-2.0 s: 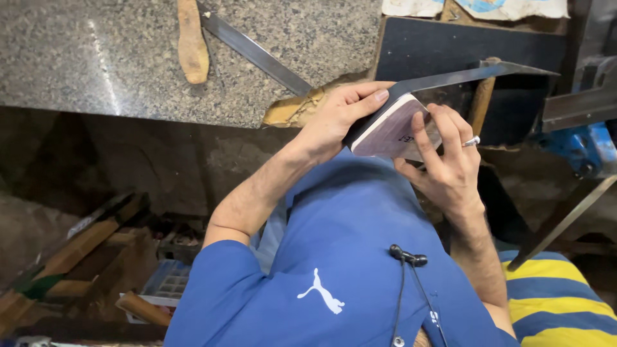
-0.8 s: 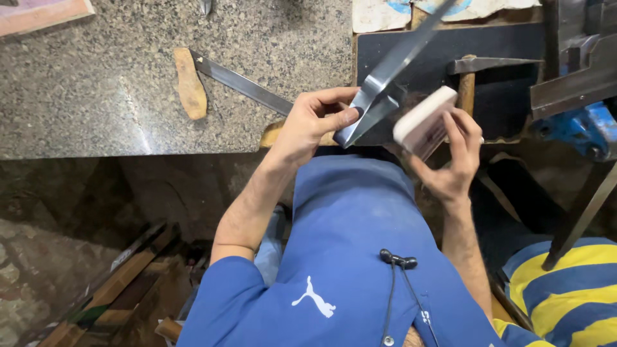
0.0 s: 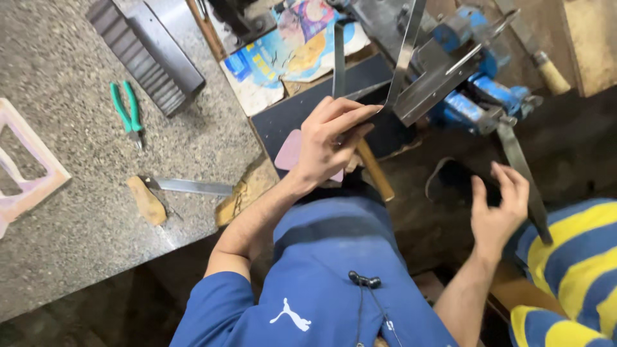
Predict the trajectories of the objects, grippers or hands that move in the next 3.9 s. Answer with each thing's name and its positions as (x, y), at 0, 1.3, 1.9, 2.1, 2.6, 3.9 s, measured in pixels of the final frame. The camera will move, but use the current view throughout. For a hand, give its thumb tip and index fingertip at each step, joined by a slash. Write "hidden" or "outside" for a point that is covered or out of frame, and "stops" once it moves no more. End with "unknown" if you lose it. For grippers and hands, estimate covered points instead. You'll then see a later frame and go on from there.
bent steel strip: (384, 106) (419, 38) (400, 20) (399, 18) (402, 15) (408, 12)
long steel lever of the bending machine: (523, 181) (514, 168) (523, 191) (511, 187) (506, 182) (518, 179)
left hand: (370, 130)/(377, 108) (390, 59)/(413, 37) (377, 37)/(399, 14) (379, 31)/(399, 11) (390, 25)/(405, 8) (387, 15)/outside
right hand: (470, 172)/(486, 161) (506, 198)/(539, 178) (547, 222)/(571, 227) (532, 218)/(548, 226) (538, 218)/(557, 220) (531, 210)/(553, 216)

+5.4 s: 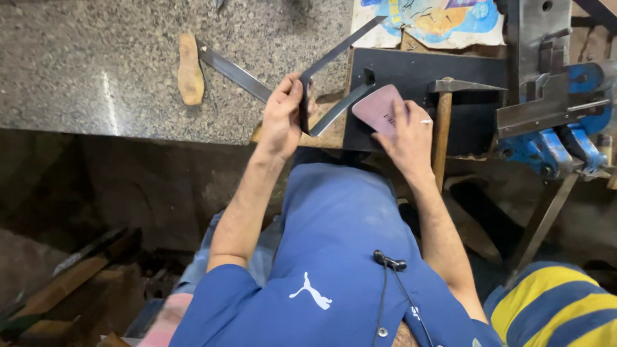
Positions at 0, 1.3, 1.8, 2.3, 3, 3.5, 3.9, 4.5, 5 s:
bent steel strip: (306, 82) (377, 125) (396, 120) (398, 119) (399, 118) (450, 141) (564, 82) (546, 43) (534, 43)
pink wooden size template: (382, 111) (395, 162) (404, 160) (409, 155) (408, 152) (369, 115) (377, 132) stops
long steel lever of the bending machine: (542, 224) (542, 224) (542, 224) (542, 224) (542, 224) (542, 224) (542, 224) (520, 255) (511, 242)
left hand: (299, 80)/(308, 76) (365, 141)/(386, 126) (379, 141)/(393, 127) (383, 139)/(394, 124) (387, 139)/(397, 124) (424, 156)/(439, 132) (536, 94)/(553, 81) (530, 49)/(540, 42) (516, 51)/(526, 42)
right hand: (380, 135)/(402, 99) (402, 174)/(402, 150) (405, 176)/(413, 148) (410, 166)/(418, 143) (408, 164)/(421, 140) (377, 144)/(385, 119) (516, 222)/(560, 224) (519, 287)/(528, 300) (509, 265)/(518, 272)

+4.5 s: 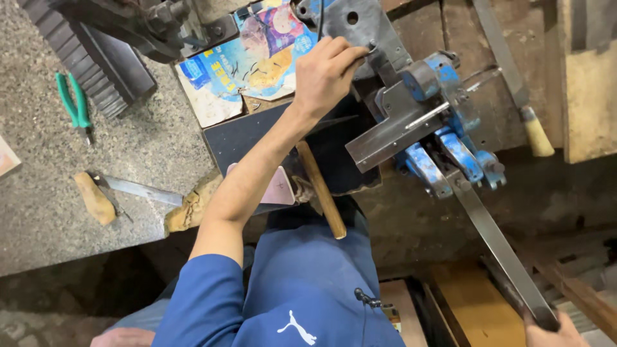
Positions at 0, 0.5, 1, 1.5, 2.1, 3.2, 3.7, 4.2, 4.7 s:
bent steel strip: (372, 49) (373, 46) (374, 46) (374, 44) (217, 93) (145, 164) (144, 196) (159, 198) (164, 198)
pink wooden size template: (270, 185) (270, 185) (270, 185) (270, 185) (278, 180) (207, 181) (207, 207) (201, 219) (205, 216)
long steel lever of the bending machine: (503, 253) (486, 240) (487, 239) (487, 239) (432, 255) stops
left hand: (362, 60)/(364, 52) (361, 61)/(362, 51) (350, 55)/(362, 43) (350, 51)/(361, 38) (221, 123)/(219, 106) (137, 181)/(155, 167) (128, 216)/(160, 192) (142, 222)/(174, 187) (150, 220)/(177, 191)
right hand: (515, 290)/(533, 303) (495, 266)/(510, 271) (489, 268)/(504, 268) (487, 267)/(506, 274) (281, 206)/(274, 174) (209, 201)/(170, 192) (209, 214)/(171, 212) (200, 227)/(173, 219) (208, 222)/(184, 215)

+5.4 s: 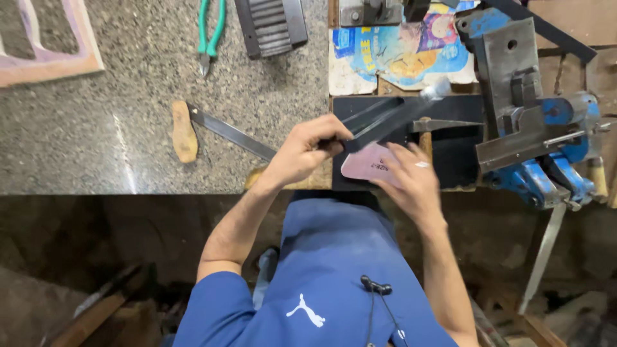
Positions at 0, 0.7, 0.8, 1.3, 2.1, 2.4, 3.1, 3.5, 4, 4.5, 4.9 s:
bent steel strip: (355, 143) (405, 146) (410, 137) (444, 98) (448, 98) (431, 133) (360, 90) (390, 129) (393, 153) (388, 171) (379, 159)
pink wooden size template: (374, 165) (388, 173) (388, 173) (388, 173) (388, 173) (388, 173) (375, 165) (434, 171) (429, 181) (423, 193) (429, 193)
left hand: (336, 149)/(346, 141) (391, 149)/(386, 142) (402, 139)/(389, 136) (447, 100)/(428, 104) (449, 102)/(436, 104) (430, 142)/(425, 126) (351, 103)/(364, 80) (373, 143)/(392, 117) (377, 170)/(401, 141) (382, 194)/(410, 152) (376, 178)/(400, 147)
right hand: (374, 181)/(381, 154) (414, 154)/(424, 146) (418, 141)/(429, 138) (454, 99)/(462, 104) (457, 100)/(465, 110) (446, 139)/(460, 139) (377, 183)/(378, 151) (430, 186)/(421, 165) (424, 187)/(414, 181) (414, 206)/(405, 194) (459, 208)/(506, 179)

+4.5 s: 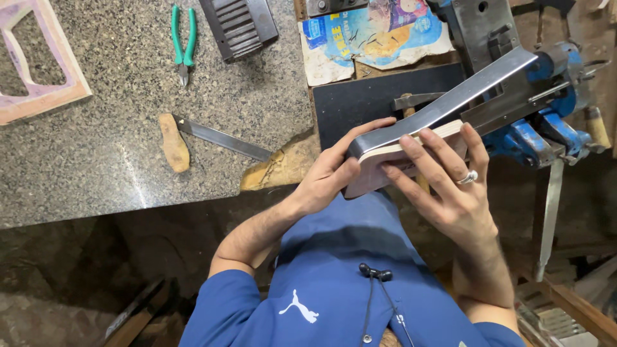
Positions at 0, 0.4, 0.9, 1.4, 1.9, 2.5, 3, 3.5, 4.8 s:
bent steel strip: (364, 144) (356, 134) (366, 141) (366, 150) (347, 129) (368, 152) (374, 157) (365, 123) (411, 124)
pink wooden size template: (403, 161) (406, 160) (406, 170) (403, 174) (424, 181) (411, 173) (416, 178) (405, 165) (371, 158)
left hand: (359, 166)/(385, 123) (354, 153)/(377, 121) (346, 142)/(384, 131) (347, 139)/(388, 135) (332, 119)/(372, 117) (349, 139)/(389, 133) (356, 148)/(395, 139) (352, 129)/(363, 107) (408, 133)/(406, 126)
right hand: (400, 178)/(388, 166) (442, 171)/(484, 135) (447, 159)/(455, 138) (449, 164)/(461, 142) (481, 175)/(486, 153) (457, 157)/(459, 140) (467, 157)/(470, 136) (441, 155)/(443, 143) (418, 138)/(425, 136)

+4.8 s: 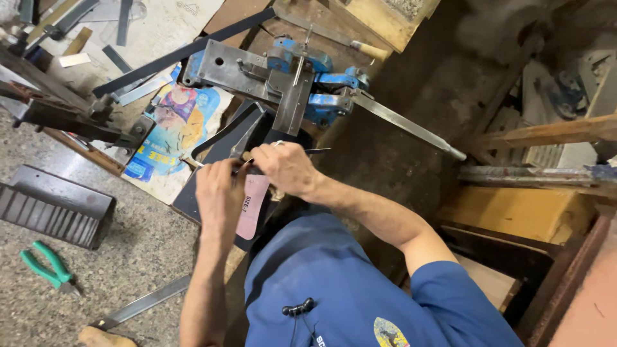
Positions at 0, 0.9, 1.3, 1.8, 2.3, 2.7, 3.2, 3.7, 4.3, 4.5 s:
bent steel strip: (241, 161) (260, 131) (220, 152) (186, 188) (177, 219) (172, 235) (154, 255) (174, 230) (195, 207) (195, 205)
pink wooden size template: (250, 205) (250, 205) (250, 205) (239, 197) (231, 195) (226, 194) (220, 199) (204, 188) (204, 201) (207, 200)
left hand: (246, 167)/(239, 166) (265, 132)/(253, 132) (208, 156)/(213, 154) (176, 199)/(179, 175) (162, 218)/(168, 202) (155, 235)/(150, 207) (134, 252)/(125, 229) (161, 234)/(152, 206) (195, 222)/(184, 196) (200, 222)/(186, 197)
right hand: (257, 164)/(259, 158) (271, 129)/(273, 123) (278, 119)/(283, 117) (242, 212)/(247, 157) (234, 216)/(229, 162) (235, 210)/(230, 150) (226, 207)/(220, 161) (228, 184)/(228, 132) (225, 197)/(223, 150) (228, 195)/(225, 151)

